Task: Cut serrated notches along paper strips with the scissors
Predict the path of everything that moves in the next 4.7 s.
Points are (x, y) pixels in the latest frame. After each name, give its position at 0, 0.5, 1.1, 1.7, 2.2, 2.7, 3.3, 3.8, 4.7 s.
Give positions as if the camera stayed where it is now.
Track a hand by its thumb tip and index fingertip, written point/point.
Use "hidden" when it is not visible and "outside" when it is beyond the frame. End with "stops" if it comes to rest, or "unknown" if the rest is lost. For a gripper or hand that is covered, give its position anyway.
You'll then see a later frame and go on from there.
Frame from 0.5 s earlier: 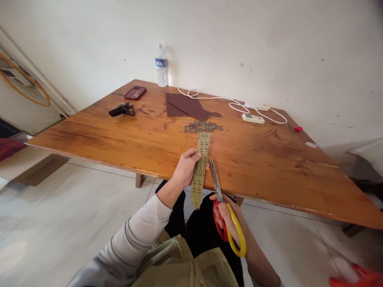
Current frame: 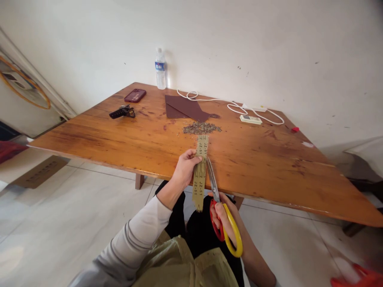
sandpaper strip with maroon face and printed tan back: (200, 172) (203, 172) (206, 179) (212, 227) (222, 247) (214, 242) (196, 233) (200, 245) (200, 210)
scissors with red and yellow handles: (220, 206) (222, 209) (225, 211) (228, 239) (242, 260) (232, 266) outside (236, 286) (234, 246)
left hand: (204, 159)/(200, 157) (206, 159)/(199, 158) (207, 162)/(199, 162) (219, 206)/(208, 204) (223, 235)/(216, 219) (225, 243)/(222, 233) (208, 230)/(202, 218) (214, 232)/(207, 221) (216, 197)/(206, 195)

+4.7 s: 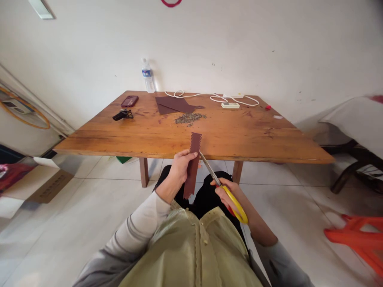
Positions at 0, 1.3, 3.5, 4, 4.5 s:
sandpaper strip with maroon face and printed tan back: (193, 165) (192, 144) stops
scissors with red and yellow handles: (221, 187) (216, 160) hidden (216, 160) (219, 159)
left hand: (202, 154)/(195, 156) (199, 136)/(194, 135) stops
right hand: (212, 190)/(212, 187) (207, 159)/(212, 164) unknown

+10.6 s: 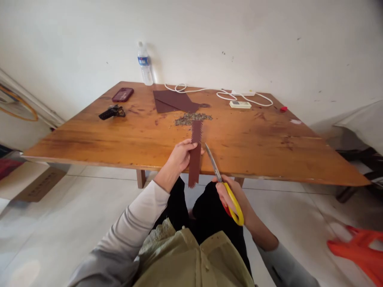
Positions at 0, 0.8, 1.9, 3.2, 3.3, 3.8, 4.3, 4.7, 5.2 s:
sandpaper strip with maroon face and printed tan back: (195, 153) (191, 150) (193, 146) (194, 148) (196, 146) (198, 139) (200, 141) (198, 141) (195, 141)
scissors with red and yellow handles: hidden (230, 145) hidden (227, 150) (228, 154) (235, 184) (239, 186) (238, 186) (239, 183)
left hand: (199, 145)/(194, 142) (196, 138)/(191, 143) (195, 138)/(192, 147) (200, 135)/(194, 141) (202, 133)/(194, 138) (206, 125)/(198, 131) (208, 129)/(200, 134) (207, 129)/(200, 134) (204, 130)/(197, 135)

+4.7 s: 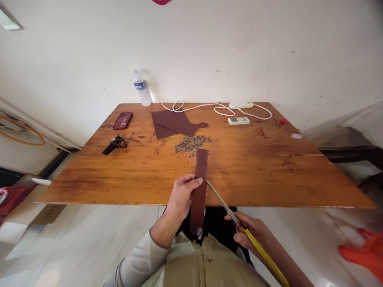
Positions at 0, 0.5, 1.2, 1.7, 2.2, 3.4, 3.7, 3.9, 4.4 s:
sandpaper strip with maroon face and printed tan back: (199, 191) (197, 191) (195, 188) (194, 187) (197, 185) (200, 186) (199, 183) stops
scissors with red and yellow handles: (242, 228) (242, 226) (239, 223) (238, 222) (234, 222) (232, 220) (234, 220) stops
left hand: (207, 180)/(201, 180) (204, 179)/(198, 180) (204, 178)/(198, 178) (204, 179)/(199, 177) (204, 176)/(198, 177) stops
right hand: (231, 233)/(223, 220) (233, 233)/(224, 219) (229, 225)/(228, 223) (226, 223)/(227, 224) (229, 222)/(219, 221) (223, 222)/(223, 222) (227, 224)/(222, 221) stops

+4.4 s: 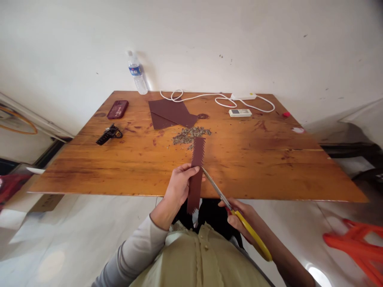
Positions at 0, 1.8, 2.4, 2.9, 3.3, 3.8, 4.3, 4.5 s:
sandpaper strip with maroon face and printed tan back: (196, 175) (195, 173) (196, 174) (194, 175) (194, 174) (190, 183) (194, 174) (194, 174)
scissors with red and yellow handles: (233, 211) (232, 212) (229, 212) (225, 209) (223, 210) (224, 209) (226, 209) (227, 210)
left hand: (204, 168)/(198, 169) (202, 169)/(196, 168) (202, 169)/(195, 168) (199, 166)/(192, 167) (199, 167)/(191, 166) (200, 164)/(198, 173) (195, 164)/(198, 167) (194, 164)/(199, 168)
right hand: (222, 215)/(218, 208) (223, 213)/(217, 209) (220, 213)/(220, 214) (217, 211)/(215, 211) (214, 212)/(212, 212) (215, 210)/(213, 208) (217, 211)/(215, 208) (217, 212)/(215, 208)

